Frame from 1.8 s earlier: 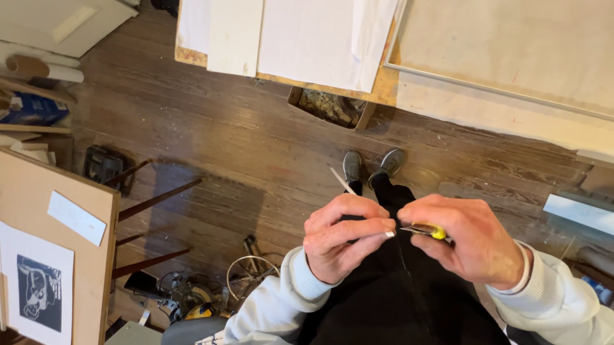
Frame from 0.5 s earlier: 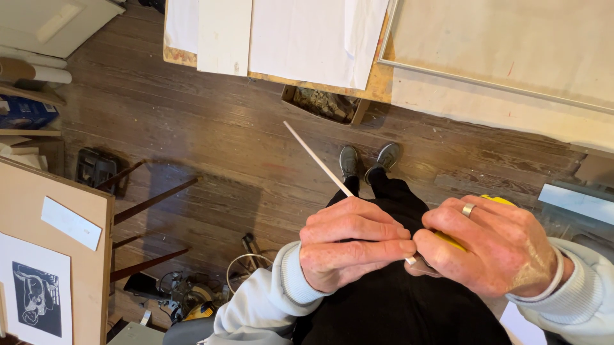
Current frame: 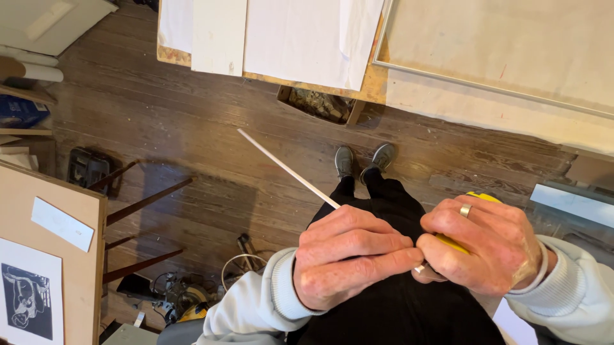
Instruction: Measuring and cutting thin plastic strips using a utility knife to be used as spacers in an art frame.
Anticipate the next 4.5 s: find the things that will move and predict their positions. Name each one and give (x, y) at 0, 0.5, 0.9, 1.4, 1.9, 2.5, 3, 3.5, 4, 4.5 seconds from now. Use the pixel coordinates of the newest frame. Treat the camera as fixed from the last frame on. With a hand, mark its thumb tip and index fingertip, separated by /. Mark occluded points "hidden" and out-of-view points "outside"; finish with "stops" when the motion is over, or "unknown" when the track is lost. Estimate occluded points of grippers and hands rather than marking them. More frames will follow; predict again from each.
yellow and black utility knife: (457, 240) (459, 245) (472, 234) (548, 228) (600, 206) (535, 169) (495, 144) (498, 151) (491, 145) (485, 141)
long thin white plastic strip: (312, 188) (299, 196) (313, 188) (435, 127) (490, 109) (422, 95) (402, 88) (420, 71) (400, 82) (398, 82)
left hand: (401, 272)/(416, 253) (396, 285)/(423, 260) (420, 279)/(450, 250) (534, 221)/(564, 200) (594, 199)/outside (497, 136)/(519, 119) (466, 120)/(484, 106) (471, 123)/(493, 106) (464, 125)/(482, 112) (465, 128)/(487, 113)
right hand: (406, 255)/(427, 236) (411, 265)/(428, 242) (426, 246)/(444, 234) (508, 212)/(527, 206) (569, 196)/(580, 188) (532, 171)/(538, 159) (485, 144)/(508, 124) (488, 153)/(510, 134) (478, 146)/(499, 128) (475, 144)/(494, 124)

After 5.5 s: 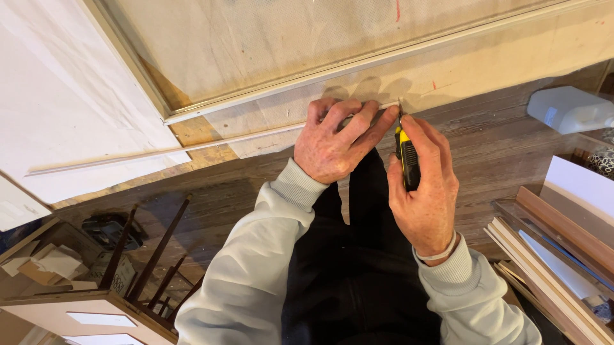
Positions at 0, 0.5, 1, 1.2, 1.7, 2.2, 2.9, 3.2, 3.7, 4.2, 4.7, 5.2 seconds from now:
left hand: (372, 136)/(393, 103) (372, 137)/(393, 103) (371, 139)/(388, 108) (372, 138)/(390, 108) (371, 136)/(388, 106) (384, 119)/(390, 102) (387, 114)/(387, 101) stops

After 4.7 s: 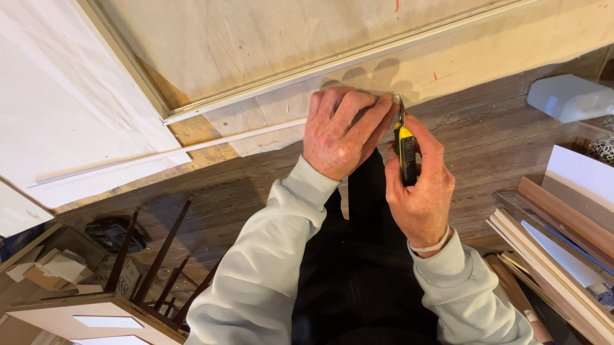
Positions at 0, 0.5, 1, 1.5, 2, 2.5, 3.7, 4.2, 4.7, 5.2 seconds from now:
right hand: (393, 151)/(415, 119) (395, 150)/(414, 119) (401, 153)/(415, 116) (399, 161)/(417, 127) (397, 150)/(419, 117) (394, 152)/(412, 118) (405, 153)/(412, 116) (400, 154)/(418, 112) (394, 156)/(415, 113) (406, 159)/(413, 110)

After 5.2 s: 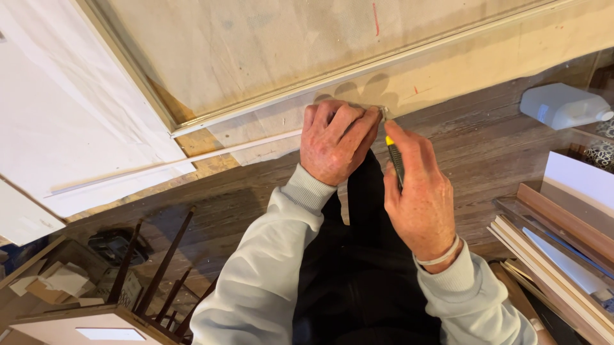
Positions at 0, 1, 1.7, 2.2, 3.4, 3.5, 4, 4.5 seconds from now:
yellow and black utility knife: (394, 155) (392, 154) (402, 119) (415, 113) (397, 210) (397, 206) (514, 92) (579, 46)
long thin white plastic strip: (221, 151) (218, 151) (212, 161) (205, 169) (229, 206) (258, 219) (344, 150) (391, 115)
left hand: (373, 124)/(377, 108) (373, 125)/(377, 109) (364, 127)/(374, 109) (362, 129)/(370, 116) (263, 177)/(269, 166) (303, 190)/(306, 176) (368, 155)/(382, 132) (383, 130)/(393, 111)
right hand: (391, 166)/(394, 121) (384, 163)/(397, 117) (385, 118)/(404, 92) (394, 115)/(415, 94) (377, 197)/(391, 189) (380, 196)/(392, 191) (488, 96)/(515, 82) (543, 62)/(565, 49)

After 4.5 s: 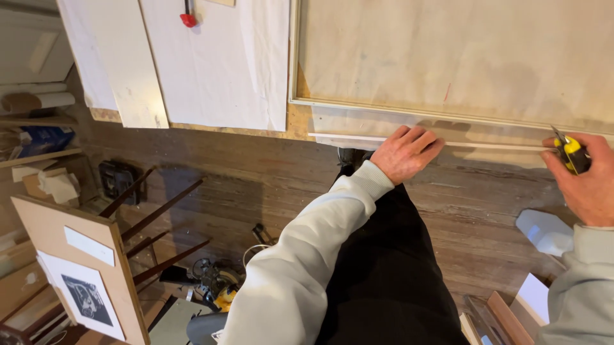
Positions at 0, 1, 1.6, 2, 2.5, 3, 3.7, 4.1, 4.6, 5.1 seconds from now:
yellow and black utility knife: (572, 152) (254, 184) (162, 156) (160, 154) (158, 154) (162, 147) (164, 145) (170, 145) (171, 146) (165, 147)
left hand: (426, 151)/(439, 140) (198, 175)/(196, 166) (138, 141)/(134, 128) (140, 143)/(138, 130) (139, 142)/(137, 129) (153, 142)/(148, 122) (159, 143)/(152, 123) (158, 142)/(151, 122) (155, 140)/(145, 118) (150, 141)/(139, 122)
right hand: (546, 155)/(563, 151) (248, 188)/(247, 159) (161, 150)/(167, 130) (157, 152)/(168, 133) (156, 152)/(169, 131) (159, 148)/(167, 126) (161, 147)/(167, 125) (167, 148)/(171, 126) (168, 148)/(173, 127) (163, 152)/(164, 131)

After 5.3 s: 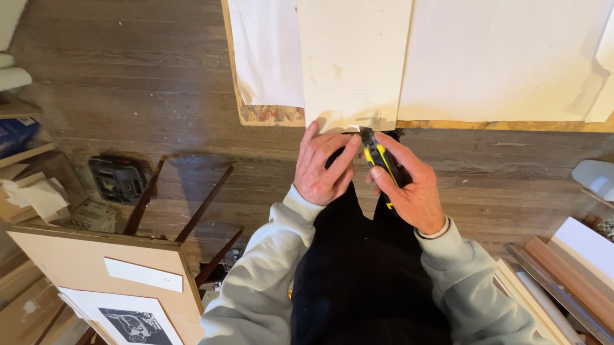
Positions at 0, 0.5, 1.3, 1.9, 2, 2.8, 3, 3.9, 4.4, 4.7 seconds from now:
yellow and black utility knife: (382, 165) (613, 206) outside outside outside outside outside outside (396, 168) (390, 156)
tiny white piece of tape: (353, 127) outside outside outside outside outside outside outside hidden hidden
left hand: (347, 158)/(355, 136) (523, 196)/(561, 175) outside outside outside outside outside outside (364, 168)/(372, 134) (363, 163)/(374, 125)
right hand: (375, 170)/(378, 136) (604, 201)/outside outside outside outside outside outside outside (384, 168)/(396, 133) (379, 161)/(392, 127)

